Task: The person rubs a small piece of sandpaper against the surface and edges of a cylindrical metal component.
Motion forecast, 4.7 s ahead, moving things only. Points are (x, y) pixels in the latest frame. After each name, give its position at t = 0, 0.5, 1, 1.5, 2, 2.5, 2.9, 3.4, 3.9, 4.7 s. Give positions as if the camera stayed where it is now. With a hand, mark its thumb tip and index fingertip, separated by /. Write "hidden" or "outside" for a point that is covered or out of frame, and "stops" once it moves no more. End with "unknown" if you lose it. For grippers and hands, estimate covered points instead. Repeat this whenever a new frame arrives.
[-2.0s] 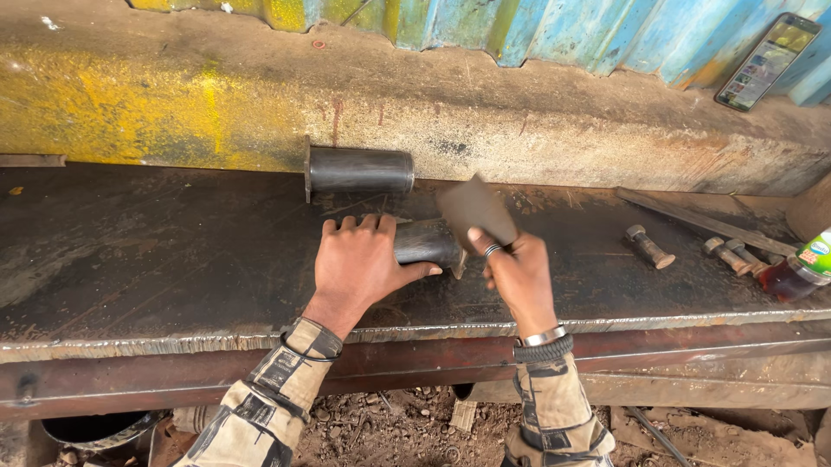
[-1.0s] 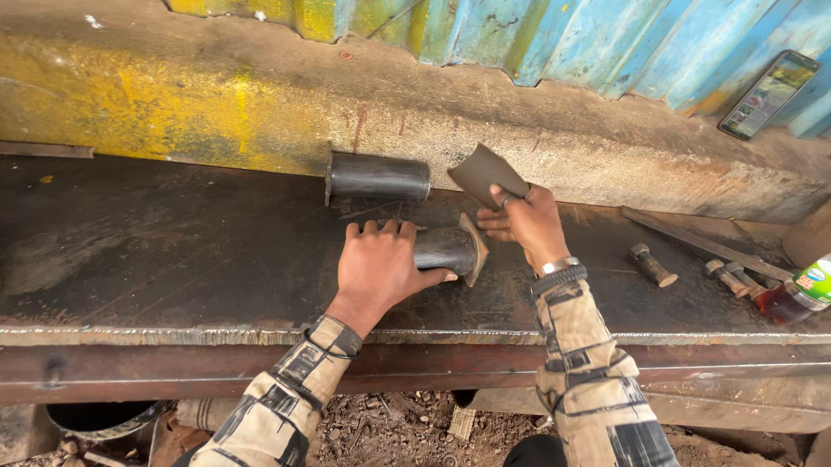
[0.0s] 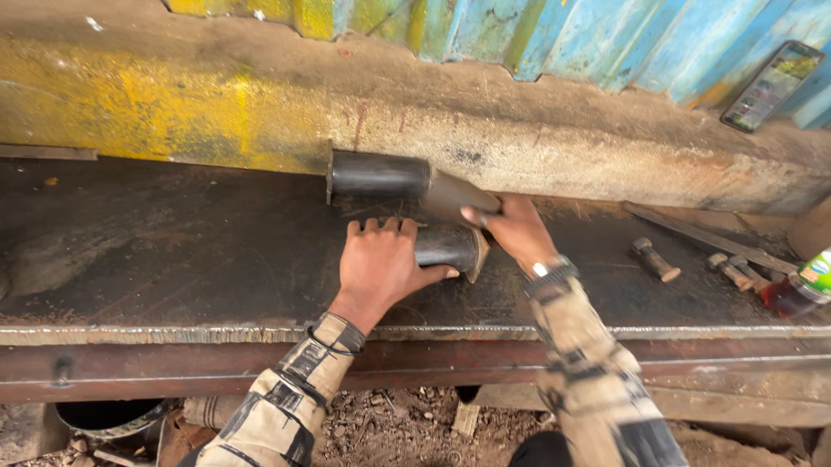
piece of sandpaper: (458, 197) (460, 203) (454, 201) (450, 203) (447, 202) (453, 197) (463, 158) (475, 223) (483, 226) (476, 217)
right hand: (461, 212)/(475, 212) (465, 218)/(483, 216) (454, 215)/(473, 207) (453, 216)/(475, 206) (452, 217)/(472, 209) (458, 218)/(479, 209) (472, 181)/(478, 191) (490, 255)/(498, 277) (496, 254)/(499, 231) (453, 248)/(465, 219)

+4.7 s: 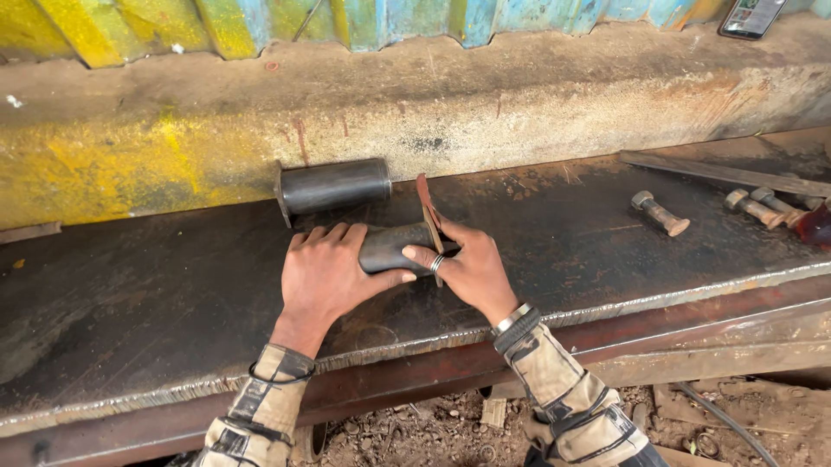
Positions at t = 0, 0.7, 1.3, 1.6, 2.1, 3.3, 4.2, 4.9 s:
piece of sandpaper: (431, 211) (438, 215) (440, 231) (444, 213) (419, 224) (412, 264) (419, 227) (421, 224)
metal cylinder with square flange: (382, 250) (374, 250) (376, 252) (376, 253) (377, 258) (365, 259) (373, 266) (373, 263)
left hand: (408, 281)/(356, 238) (403, 281)/(351, 240) (404, 283)/(351, 241) (407, 285)/(352, 241) (410, 286)/(354, 249) (377, 277)/(364, 238) (357, 254)/(335, 249) (360, 255)/(336, 241)
right hand: (409, 252)/(422, 214) (407, 287)/(433, 227) (447, 269)/(444, 235) (457, 277)/(431, 248) (433, 266)/(415, 247) (435, 280)/(445, 273) (435, 255)/(452, 262) (441, 262)/(446, 252)

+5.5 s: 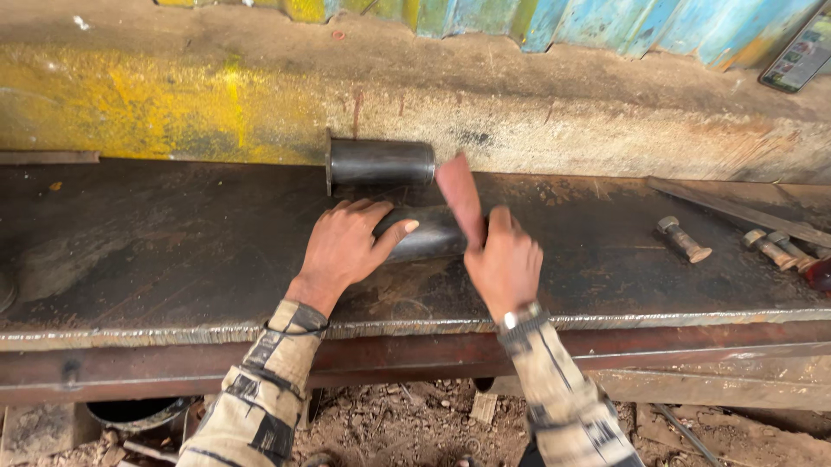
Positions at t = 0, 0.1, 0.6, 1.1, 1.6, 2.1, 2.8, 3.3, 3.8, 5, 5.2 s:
piece of sandpaper: (461, 197) (478, 178) (490, 212) (447, 259) (471, 213) (467, 211) (473, 195) (474, 196) (465, 208) (534, 202) (528, 197)
left hand: (411, 224)/(386, 210) (412, 224)/(386, 209) (406, 225)/(387, 205) (415, 242)/(411, 221) (402, 212)/(385, 207) stops
right hand: (480, 238)/(489, 229) (481, 217)/(492, 217) (500, 235)/(505, 232) (461, 279)/(471, 269) (471, 233)/(489, 242) (480, 242)/(493, 242) (477, 231)/(489, 236) (475, 237)/(489, 234) (473, 243)/(487, 233) (540, 227)/(537, 209) (524, 219)/(545, 197)

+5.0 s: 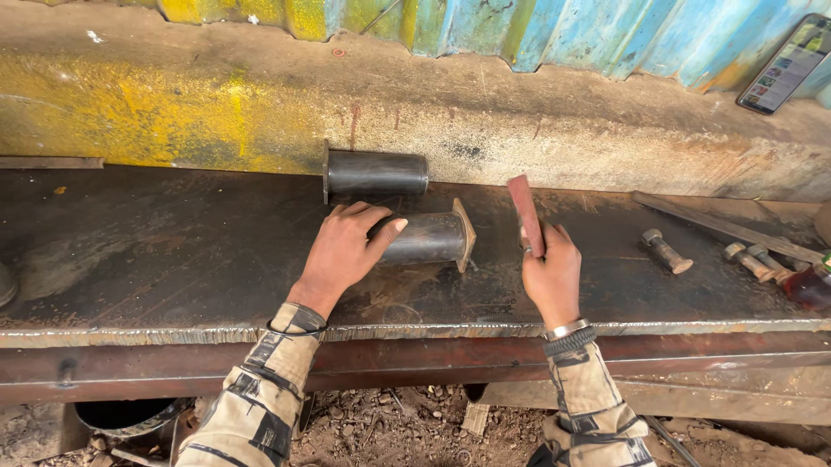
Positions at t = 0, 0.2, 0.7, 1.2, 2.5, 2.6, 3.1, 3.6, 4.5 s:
piece of sandpaper: (525, 214) (519, 208) (450, 226) (458, 203) (456, 200) (472, 192) (516, 194) (429, 225) (455, 214)
metal cylinder with square flange: (409, 240) (410, 238) (407, 238) (409, 236) (406, 238) (405, 237) (411, 239) (391, 237) (404, 235)
left hand: (400, 225)/(386, 215) (400, 224)/(387, 215) (401, 224)/(387, 212) (401, 224)/(387, 214) (400, 226)/(386, 213) (400, 225)/(386, 212) (401, 226)/(386, 214) (471, 274)/(450, 250) (469, 240)/(465, 240)
right hand: (530, 237)/(528, 220) (515, 229)/(534, 208) (470, 242)/(480, 228) (476, 235)/(486, 243) (470, 242)/(482, 243) (469, 228)/(479, 237) (507, 221)/(494, 241) (459, 257)/(469, 254) (491, 255)/(474, 225)

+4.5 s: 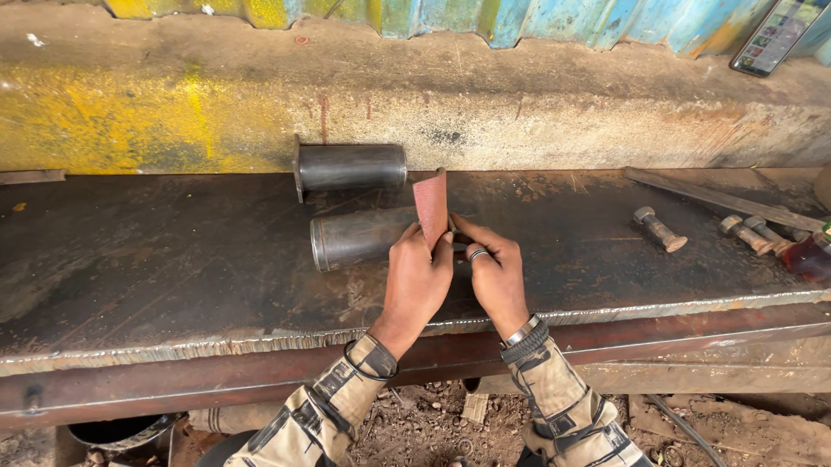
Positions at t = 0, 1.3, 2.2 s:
right hand: (475, 249)/(455, 218) (468, 262)/(454, 213) (459, 256)/(448, 216)

